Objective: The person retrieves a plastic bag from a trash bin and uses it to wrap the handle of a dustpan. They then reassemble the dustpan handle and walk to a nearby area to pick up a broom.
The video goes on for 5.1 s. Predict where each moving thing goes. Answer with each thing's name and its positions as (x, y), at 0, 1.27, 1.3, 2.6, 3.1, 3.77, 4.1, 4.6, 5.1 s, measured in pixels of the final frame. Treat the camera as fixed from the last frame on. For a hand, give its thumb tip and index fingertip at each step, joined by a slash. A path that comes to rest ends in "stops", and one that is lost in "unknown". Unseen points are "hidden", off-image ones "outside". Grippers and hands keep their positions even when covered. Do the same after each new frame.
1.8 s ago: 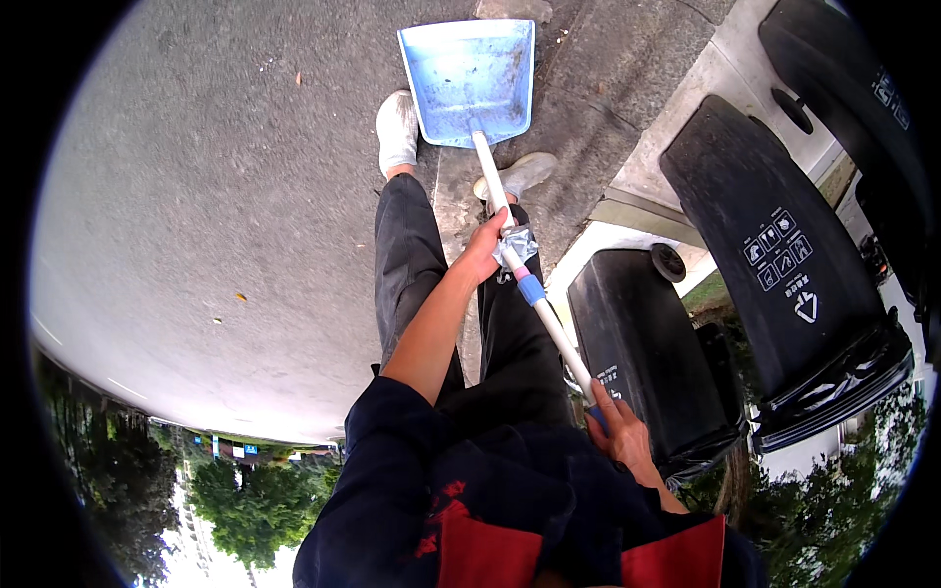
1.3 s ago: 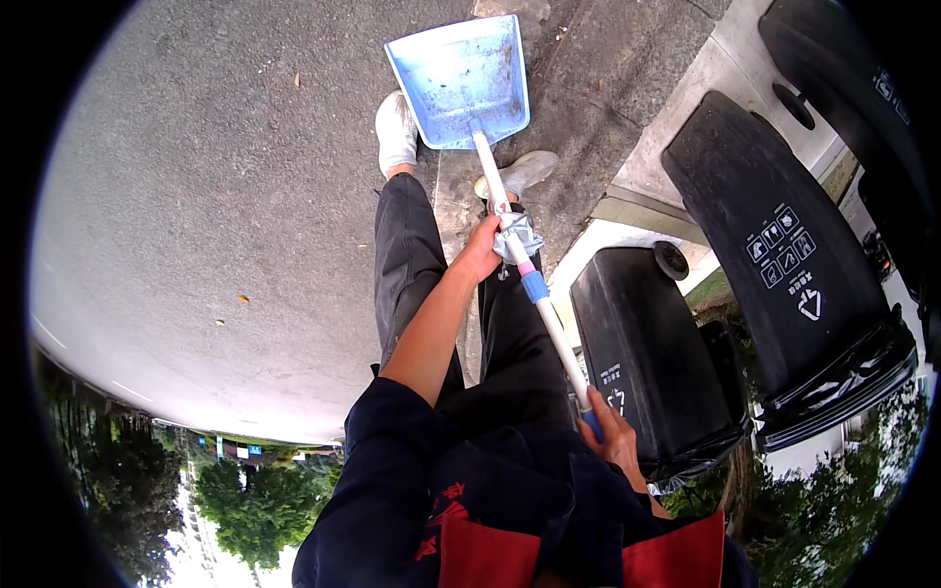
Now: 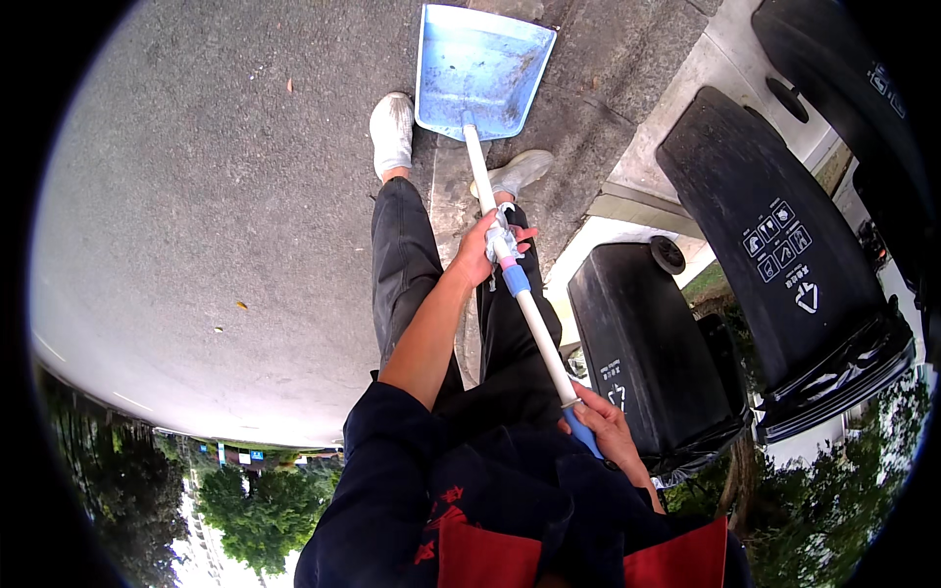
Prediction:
white handle pole with blue grip: (541, 335) (548, 330) (550, 328) (598, 503) outside outside hidden hidden hidden
crumpled grey-white plastic wrapping: (501, 238) (503, 233) (504, 233) (548, 422) hidden hidden hidden hidden hidden
left hand: (492, 211)/(508, 217) (500, 191)/(496, 208) (501, 191)/(498, 207) (608, 525)/(551, 513) unknown
right hand: (576, 405)/(567, 383) (604, 389)/(573, 379) (607, 387)/(576, 377) (588, 470)/(591, 460) outside/(589, 582) outside outside unknown

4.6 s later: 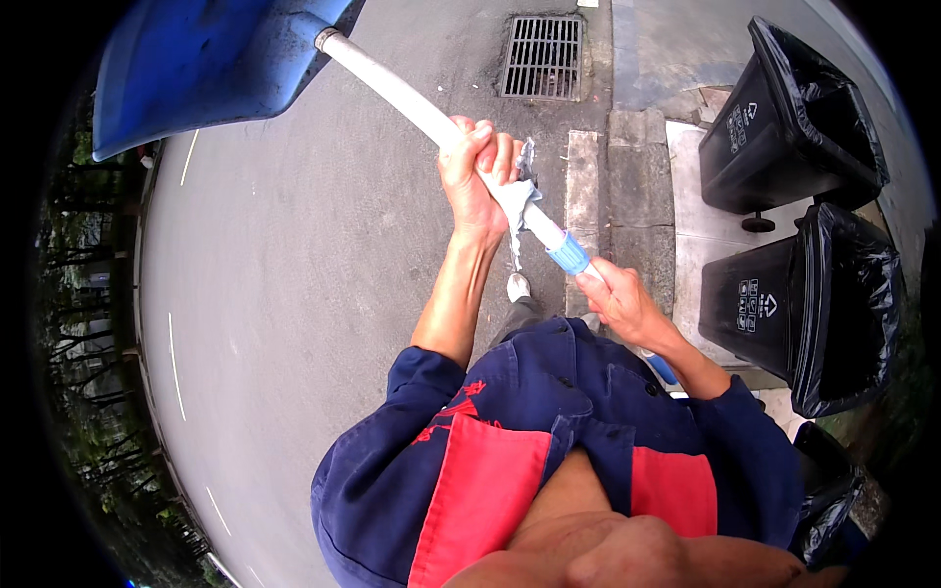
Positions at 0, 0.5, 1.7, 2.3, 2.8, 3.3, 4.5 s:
blue dustpan with white tube: (221, 62) (175, 90) (238, 82) (235, 53) (241, 73) (271, 37) (262, 7)
white handle pole with blue grip: (598, 282) (549, 224) (605, 269) (594, 262) (579, 224) (602, 259) (591, 269)
crumpled grey-white plastic wrapping: (516, 197) (464, 163) (500, 176) (514, 185) (526, 160) (526, 165) (537, 183)
left hand: (482, 126)/(469, 133) (427, 97)/(415, 102) (398, 75)/(399, 97) (459, 79)/(445, 96) (467, 82)/(453, 94) (473, 68)/(459, 80) (493, 72)/(475, 84)
right hand: (580, 276)/(592, 286) (527, 226)/(546, 212) (566, 222)/(549, 255) (537, 230)/(546, 223) (539, 224)/(557, 192) (560, 197)/(547, 220) (544, 241)/(553, 247)

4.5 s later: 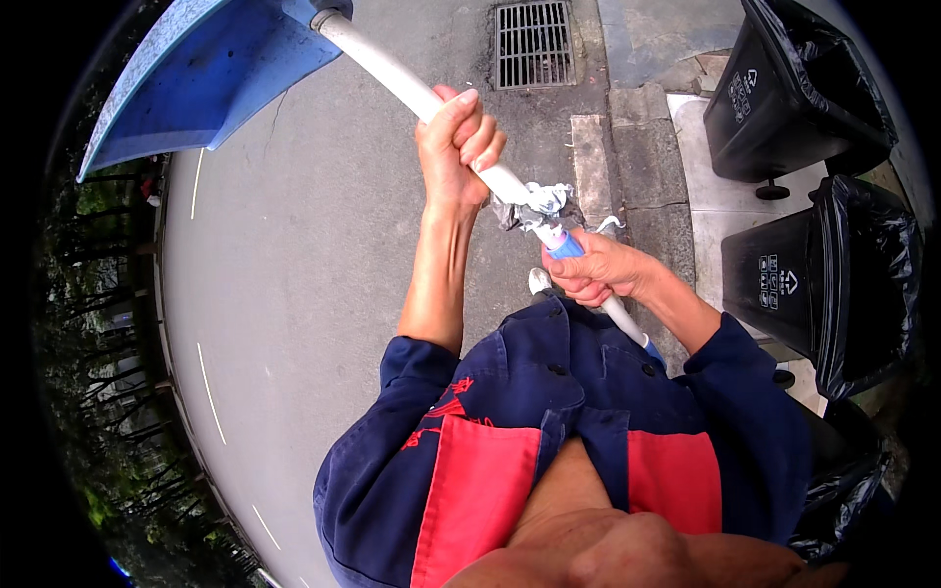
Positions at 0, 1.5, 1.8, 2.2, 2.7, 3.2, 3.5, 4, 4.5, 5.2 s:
blue dustpan with white tube: (209, 76) (172, 37) outside outside outside outside outside (194, 23) (281, 41) (608, 84)
white handle pole with blue grip: (600, 291) (590, 266) (595, 246) (591, 245) (585, 243) (588, 256) (604, 236) (596, 245) (570, 230) (602, 203)
crumpled grey-white plastic wrapping: (535, 206) (514, 168) (547, 142) (558, 127) (536, 143) (542, 159) (552, 165) (567, 201) (540, 173) (610, 196)
left hand: (470, 93)/(453, 110) (477, 49)/(464, 69) (539, 102)/(537, 88) (559, 160)/(548, 149) (503, 96)/(505, 76) (582, 172)/(568, 157) (407, 57)/(442, 46) (439, 72)/(447, 114) (529, 67)/(510, 93) (617, 225)/(604, 203)
right hand: (550, 263)/(561, 264) (534, 243)/(550, 238) (540, 216)/(552, 203) (544, 199)/(562, 183) (534, 214)/(548, 203) (545, 224)/(553, 209) (572, 215)/(582, 198) (566, 244)/(569, 227) (574, 215)/(583, 173) (637, 167)/(643, 160)

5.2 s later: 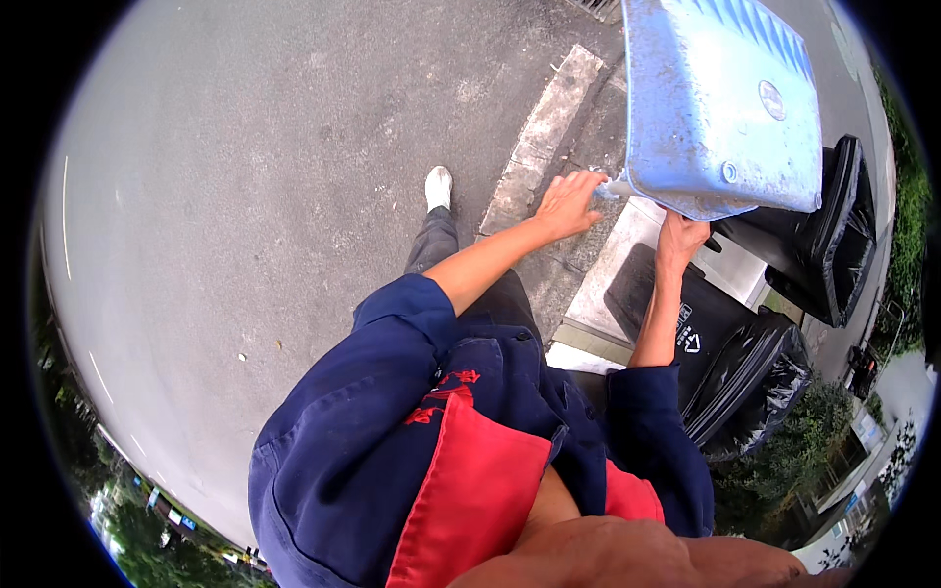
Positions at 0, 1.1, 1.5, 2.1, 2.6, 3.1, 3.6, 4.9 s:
blue dustpan with white tube: (718, 106) (653, 78) (697, 79) (658, 43) outside outside outside hidden
white handle pole with blue grip: (601, 188) (550, 111) (553, 104) (521, 216) (591, 222) (587, 280) (600, 340) (622, 383)
crumpled grey-white plastic wrapping: (616, 188) (565, 110) (578, 103) (555, 175) (569, 139) (563, 187) (590, 259) (604, 297)
left hand: (597, 215)/(599, 184) (463, 270)/(458, 266) (462, 268)/(457, 264) (515, 147)/(518, 147) (560, 34)/(545, 62) (539, 88)/(528, 110) (613, 131)/(589, 160) (665, 142)/(629, 173)
right hand: (674, 195)/(682, 192) (609, 114)/(624, 105) (633, 103)/(638, 102) (635, 72)/(636, 66) (607, 163)/(608, 135) (574, 272)/(589, 260) (555, 296)/(567, 285) (569, 326)/(582, 311)

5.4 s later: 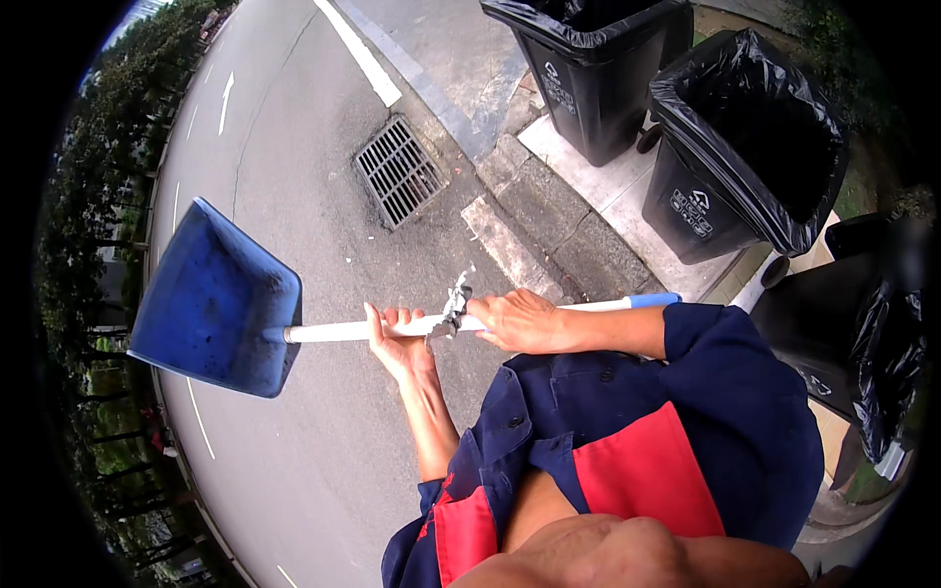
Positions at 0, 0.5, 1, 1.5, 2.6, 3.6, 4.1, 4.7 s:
blue dustpan with white tube: (221, 304) (199, 245) (267, 142) (243, 58) (290, 38) (352, 2) outside outside
white handle pole with blue grip: (566, 310) (464, 271) (455, 183) (458, 108) (393, 51) outside outside outside
crumpled grey-white plastic wrapping: (456, 307) (391, 246) (391, 166) (398, 104) (371, 45) outside outside outside
left hand: (363, 304)/(382, 321) (317, 222)/(327, 236) (354, 138)/(356, 155) (353, 76)/(354, 85) (375, 37)/(377, 39) outside outside outside
right hand: (483, 334)/(485, 314) (409, 282)/(420, 273) (409, 166)/(407, 182) (416, 112)/(431, 113) (382, 54)/(384, 50) outside outside outside

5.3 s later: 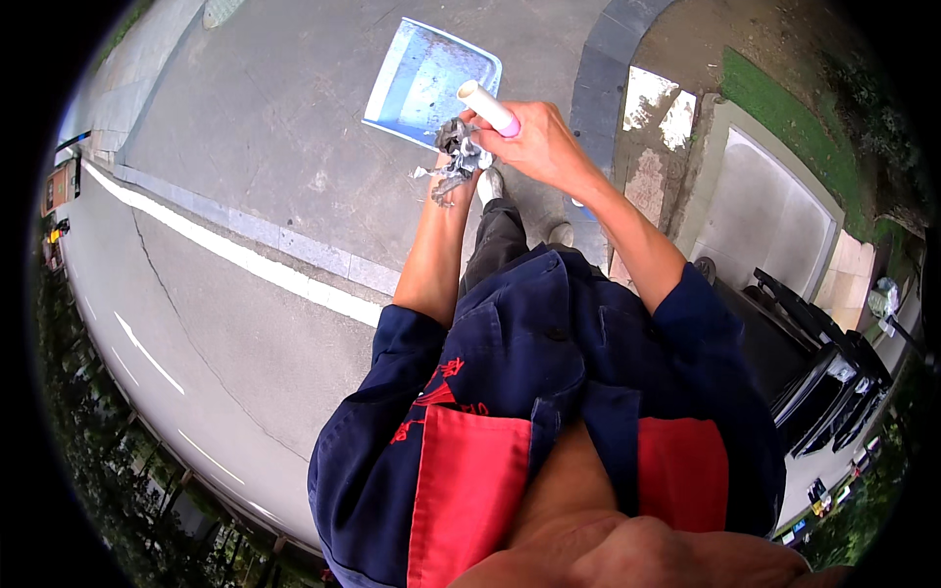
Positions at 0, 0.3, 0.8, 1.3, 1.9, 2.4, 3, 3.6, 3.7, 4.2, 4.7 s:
blue dustpan with white tube: (432, 85) (461, 79) (487, 104) (497, 132) (495, 132) (497, 138) (497, 138) (497, 138) (497, 138) (497, 138) hidden
white handle pole with blue grip: (529, 144) (541, 121) (588, 165) (595, 193) (599, 189) (619, 201) (672, 259) (635, 381) (640, 403) (616, 481) (606, 517)
crumpled grey-white plastic wrapping: (460, 153) (485, 117) (565, 137) (583, 167) (589, 157) (595, 163) (661, 211) (670, 312) (670, 349) (657, 475) (634, 514)
left hand: (460, 108)/(476, 110) (498, 99)/(505, 103) (502, 119)/(504, 124) (501, 149)/(510, 151) (462, 177)/(482, 181) (585, 164)/(583, 160) (636, 183)/(637, 182) (666, 262)/(666, 260) (678, 311)/(677, 309) (674, 469)/(675, 467) (637, 530)/(661, 509)
right hand: (484, 137)/(479, 124) (501, 93)/(511, 96) (577, 141)/(582, 143) (593, 170)/(599, 169) (594, 163)/(601, 167) (608, 173)/(617, 176) (677, 235)/(682, 230) (657, 353)/(655, 349) (659, 376)/(659, 371) (639, 476)/(637, 471) (625, 515)/(627, 510)

